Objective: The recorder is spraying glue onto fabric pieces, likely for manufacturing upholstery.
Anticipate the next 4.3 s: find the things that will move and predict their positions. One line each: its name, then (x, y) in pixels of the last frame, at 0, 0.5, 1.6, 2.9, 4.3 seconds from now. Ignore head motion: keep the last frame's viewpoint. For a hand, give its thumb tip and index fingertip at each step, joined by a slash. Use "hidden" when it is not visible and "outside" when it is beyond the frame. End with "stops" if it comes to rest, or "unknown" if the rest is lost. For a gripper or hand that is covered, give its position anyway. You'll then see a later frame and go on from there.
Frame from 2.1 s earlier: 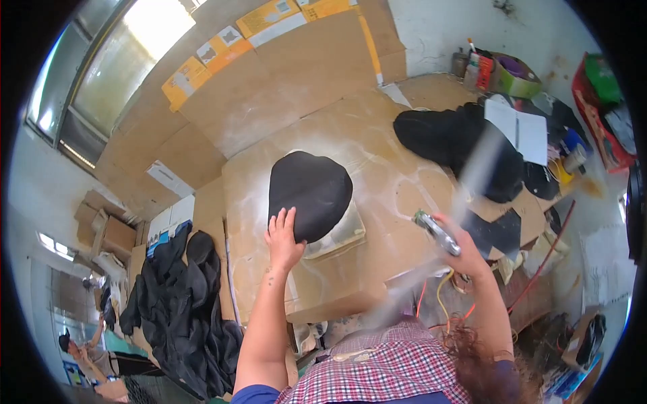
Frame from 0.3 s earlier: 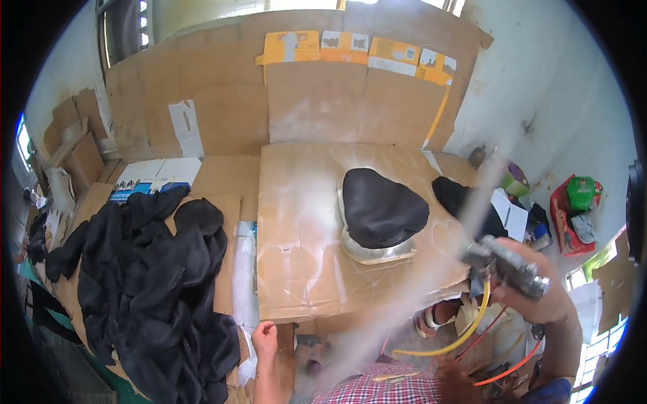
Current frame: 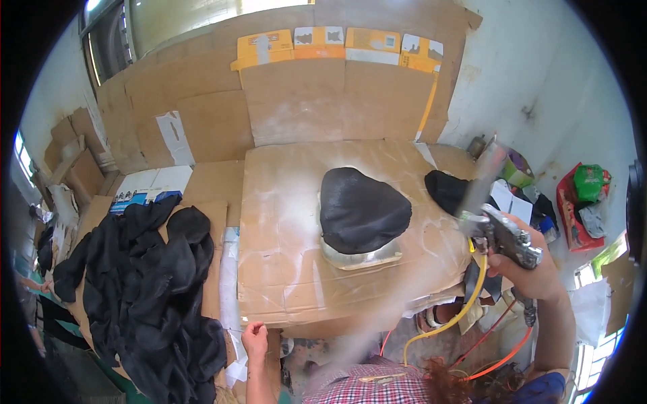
metal glue spray gun: (505, 236) (548, 252) (552, 221) (548, 343) (504, 312)
left hand: (263, 328)/(262, 324) (288, 280)/(284, 274) (386, 282)/(387, 270) (312, 325)/(310, 317) (391, 255)/(377, 247)
right hand: (494, 264)/(489, 219) (543, 269)/(537, 240) (555, 250)/(539, 214) (540, 373)/(551, 322) (501, 356)/(513, 270)

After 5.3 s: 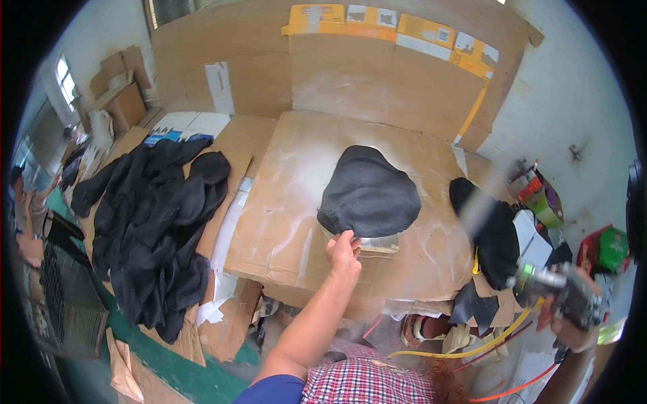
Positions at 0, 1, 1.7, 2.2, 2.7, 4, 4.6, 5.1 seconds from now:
metal glue spray gun: (561, 290) (349, 246) (358, 265) (470, 367) outside (520, 323) (533, 340) (530, 335)
black fabric cover: (369, 194) (141, 270) (127, 277) hidden hidden hidden hidden hidden
black fabric cover: hidden (370, 193) (370, 193) (370, 193) (368, 194) (377, 186) (401, 204) (380, 193)
left hand: (350, 233)/(345, 232) (111, 255)/(114, 251) (126, 307)/(131, 308) (314, 223)/(319, 206) (329, 204)/(336, 191) (242, 238)/(245, 233) (333, 199)/(338, 195) (329, 204)/(331, 197)
right hand: (546, 329)/(557, 269) (342, 276)/(349, 225) (347, 295)/(356, 247) (452, 384)/(475, 352) outside/(465, 398) (502, 344)/(518, 300) (520, 357)/(533, 327) (519, 359)/(530, 323)

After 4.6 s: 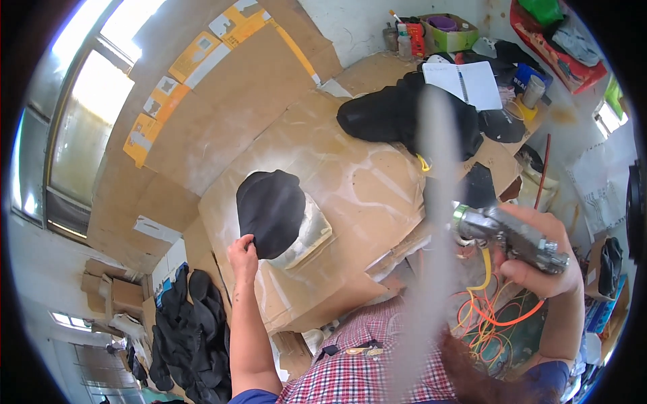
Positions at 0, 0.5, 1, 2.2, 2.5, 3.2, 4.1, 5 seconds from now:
metal glue spray gun: (511, 234) (469, 261) (296, 316) (154, 374) (142, 328) outside (394, 226) (250, 313)
black fabric cover: (270, 212) (259, 215) (257, 216) (285, 200) (285, 200) (285, 200) (275, 223) (204, 321)
left hand: (250, 244)/(251, 237) (252, 249)/(249, 242) (269, 261)/(267, 256) (259, 293)/(257, 289) (255, 303)/(252, 299) (279, 263)/(277, 260) (249, 268)/(251, 266) (190, 332)/(189, 327)
right hand: (503, 274)/(494, 218) (474, 306)/(454, 241) (296, 367)/(300, 261) (168, 396)/(152, 346) (165, 362)/(149, 296) outside/(439, 383) (389, 294)/(399, 179) (255, 341)/(250, 294)

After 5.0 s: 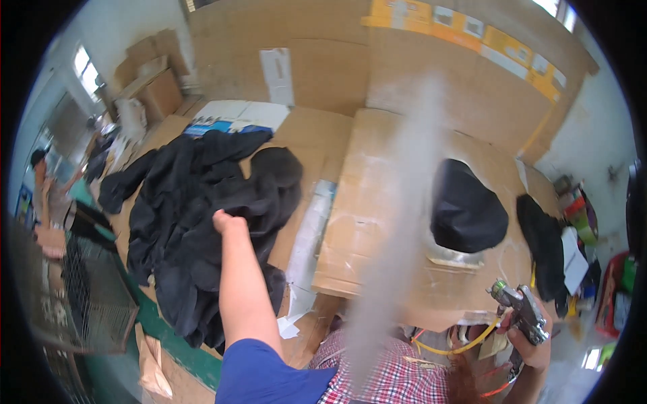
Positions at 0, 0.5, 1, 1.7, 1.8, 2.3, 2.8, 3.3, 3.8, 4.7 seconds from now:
metal glue spray gun: (522, 309) (532, 389) outside (566, 321) (560, 329) (593, 311) (578, 350) (571, 361) (599, 335) hidden
left hand: (224, 203)/(225, 197) (432, 231)/(440, 217) (436, 215)/(441, 207) (344, 235)/(346, 231) (330, 237)/(331, 235) (332, 238)/(333, 233) (399, 229)/(399, 221) (400, 238)/(398, 230) (445, 240)/(442, 244) (409, 251)/(404, 245)
right hand: (511, 334)/(519, 292) (519, 398)/(535, 374) outside/(521, 403) (545, 350)/(566, 304) (542, 352)/(564, 301) (585, 327)/(593, 296) (570, 363)/(581, 337) (562, 375)/(572, 349) (587, 360)/(599, 319) unknown

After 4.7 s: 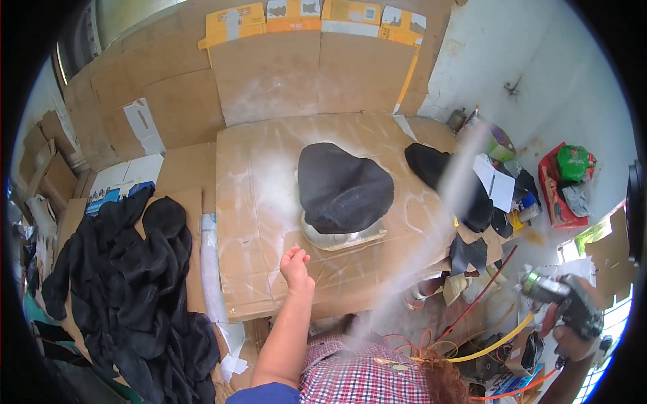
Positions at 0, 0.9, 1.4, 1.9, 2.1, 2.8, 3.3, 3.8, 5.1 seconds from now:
metal glue spray gun: (566, 301) (556, 202) (537, 218) (434, 225) (414, 235) (513, 320) (511, 358) (467, 348) (541, 258)
black fabric cover: (345, 189) (344, 191) (341, 208) (94, 283) (108, 325) hidden hidden hidden hidden
left hand: (304, 251)/(298, 247) (350, 234)/(347, 238) (294, 223)/(295, 218) (86, 322)/(82, 308) (114, 369)/(109, 357) (296, 234)/(294, 217) (316, 205)/(317, 200) (254, 238)/(253, 233) (270, 247)/(270, 243)
right hand: (552, 338)/(567, 285) (559, 232)/(547, 189) (541, 239)/(529, 200) (440, 254)/(422, 211) (420, 269)/(406, 213) (508, 339)/(513, 305) (501, 378)/(512, 341) (449, 379)/(468, 321) (537, 279)/(537, 246)

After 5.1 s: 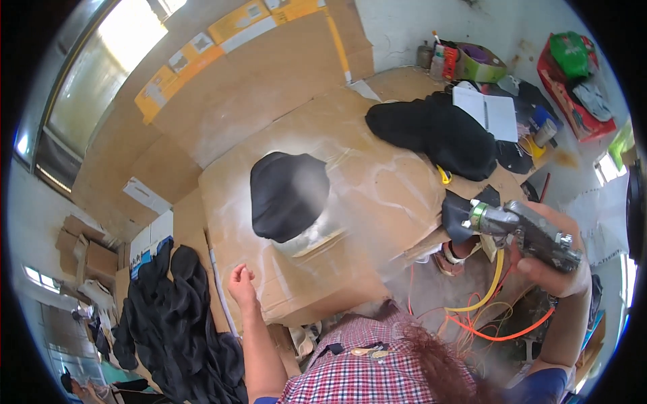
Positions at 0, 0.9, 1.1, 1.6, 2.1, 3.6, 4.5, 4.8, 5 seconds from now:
metal glue spray gun: (526, 231) (489, 285) (527, 253) (434, 351) outside (365, 208) (306, 275) (409, 301) (404, 357)
black fabric cover: (288, 195) (288, 195) (288, 195) (289, 196) (291, 196) (254, 250) hidden hidden hidden
left hand: (244, 270)/(245, 266) (266, 248)/(267, 249) (288, 234)/(289, 237) (300, 244)/(300, 246) (291, 265)/(289, 262) (214, 271)/(217, 265) (154, 356)/(156, 355) (174, 298)/(170, 298) (198, 276)/(193, 275)
right hand: (521, 271)/(515, 212) (486, 323)/(484, 253) (499, 332)/(521, 211) outside/(455, 302) outside (376, 246)/(365, 187) (303, 306)/(294, 256) (391, 331)/(410, 273) (389, 384)/(408, 329)

